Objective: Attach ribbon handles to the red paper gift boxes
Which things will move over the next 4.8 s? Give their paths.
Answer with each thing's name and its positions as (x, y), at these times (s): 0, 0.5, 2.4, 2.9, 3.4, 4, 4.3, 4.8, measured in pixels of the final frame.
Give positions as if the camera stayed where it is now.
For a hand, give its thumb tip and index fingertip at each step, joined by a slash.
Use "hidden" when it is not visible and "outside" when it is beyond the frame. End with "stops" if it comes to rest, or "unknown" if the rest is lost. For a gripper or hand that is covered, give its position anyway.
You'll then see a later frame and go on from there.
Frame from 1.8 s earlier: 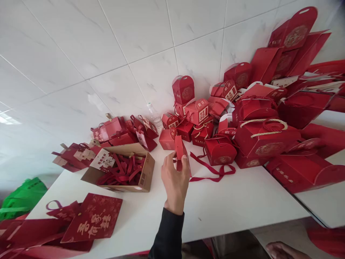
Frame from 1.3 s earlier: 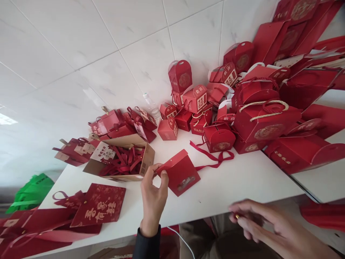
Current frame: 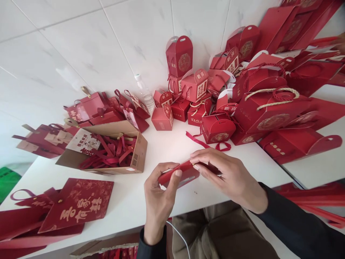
red ribbon handle with brass pin: (209, 168) (209, 167) (214, 209) (220, 213) (217, 214) (217, 237) (213, 222) (217, 186)
left hand: (179, 169)/(179, 168) (176, 167)/(174, 166) (200, 211)/(203, 209) (210, 215)/(213, 218) (206, 211)/(210, 219) (209, 219)/(215, 231) (203, 212)/(209, 224) (179, 184)/(169, 174)
right hand: (197, 164)/(190, 163) (198, 164)/(191, 163) (211, 213)/(209, 214) (213, 220)/(213, 217) (211, 220)/(214, 219) (220, 235)/(218, 239) (212, 220)/(215, 222) (209, 187)/(207, 189)

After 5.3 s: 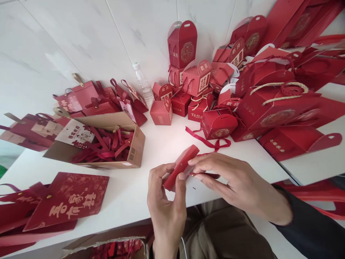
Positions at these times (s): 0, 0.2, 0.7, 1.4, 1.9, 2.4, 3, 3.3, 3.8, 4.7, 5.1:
red ribbon handle with brass pin: (208, 175) (206, 171) (201, 171) (189, 172) (190, 173) (192, 174) (194, 171) (193, 172) (192, 169) (196, 169) (197, 168)
left hand: (179, 175)/(175, 168) (178, 170)/(178, 165) (180, 172)/(181, 166) (184, 175)/(186, 170) (185, 176)/(191, 172) (187, 178)/(189, 174) (186, 176)/(188, 174) (187, 177)/(189, 173) (187, 174)/(185, 172) (191, 178)/(191, 178) (193, 177)/(191, 178)
right hand: (200, 174)/(194, 175) (197, 171)/(193, 172) (190, 170)/(185, 171) (191, 168)/(189, 168) (196, 171)/(192, 171) (194, 171)/(194, 174) (213, 158)/(197, 159) (207, 160)/(195, 160) (206, 159)/(192, 158) (204, 161)/(191, 161) (199, 166)/(188, 164)

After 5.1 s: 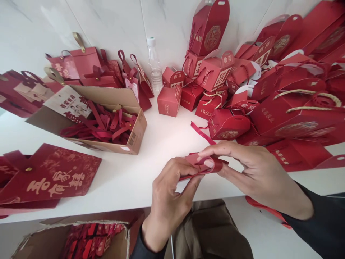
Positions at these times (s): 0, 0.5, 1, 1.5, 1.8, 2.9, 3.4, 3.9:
red paper gift box: (194, 164) (194, 163) (197, 165) (197, 166) (196, 165) (197, 168) (193, 166) (190, 170)
red ribbon handle with brass pin: (209, 165) (210, 165) (215, 176) (219, 185) (218, 186) (221, 183) (211, 170) (204, 162)
left hand: (201, 173)/(200, 175) (200, 174)/(199, 174) (200, 177)/(201, 173) (202, 180)/(202, 177) (200, 178)/(200, 175) (203, 177)/(206, 173) (198, 174)/(201, 170) (191, 173)/(188, 159)
right hand: (210, 163)/(200, 159) (205, 164)/(198, 160) (211, 176)/(201, 170) (211, 181)/(202, 173) (212, 178)/(204, 176) (212, 175)/(207, 175) (206, 176)/(202, 170) (205, 166)/(198, 158)

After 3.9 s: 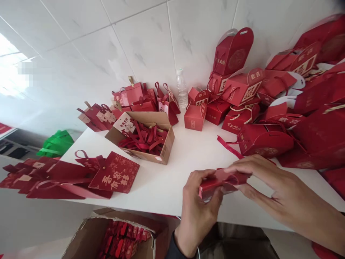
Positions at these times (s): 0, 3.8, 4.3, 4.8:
red paper gift box: (218, 185) (91, 144) stops
red ribbon handle with brass pin: (233, 178) (78, 133) stops
right hand: (233, 181)/(225, 172) (218, 185)/(213, 184) stops

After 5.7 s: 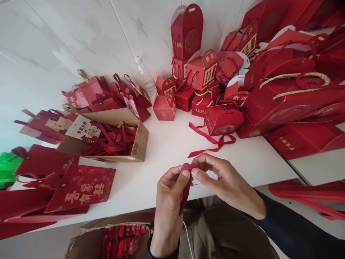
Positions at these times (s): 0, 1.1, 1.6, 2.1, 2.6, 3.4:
red ribbon handle with flower end: (186, 183) (194, 183) (195, 182) (192, 182) (189, 179) (197, 192)
left hand: (190, 171)/(189, 169) (191, 171)/(195, 170) (197, 172)/(198, 169) (190, 168)/(196, 173) (182, 162)/(185, 169) (192, 165)/(198, 179)
right hand: (192, 168)/(191, 172) (198, 171)/(199, 176) (197, 168)/(198, 175) (192, 166)/(198, 177) (198, 170)/(191, 165) (201, 170)/(198, 172)

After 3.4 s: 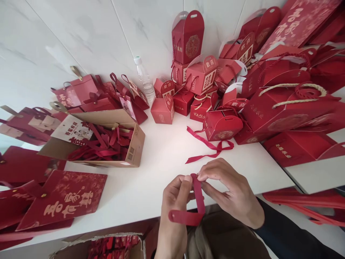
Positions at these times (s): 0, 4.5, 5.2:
red floral gift box with gold characters: (296, 23) outside (171, 143)
left hand: (193, 173)/(198, 188) outside (163, 122)/(164, 125)
right hand: (202, 178)/(199, 180) outside unknown

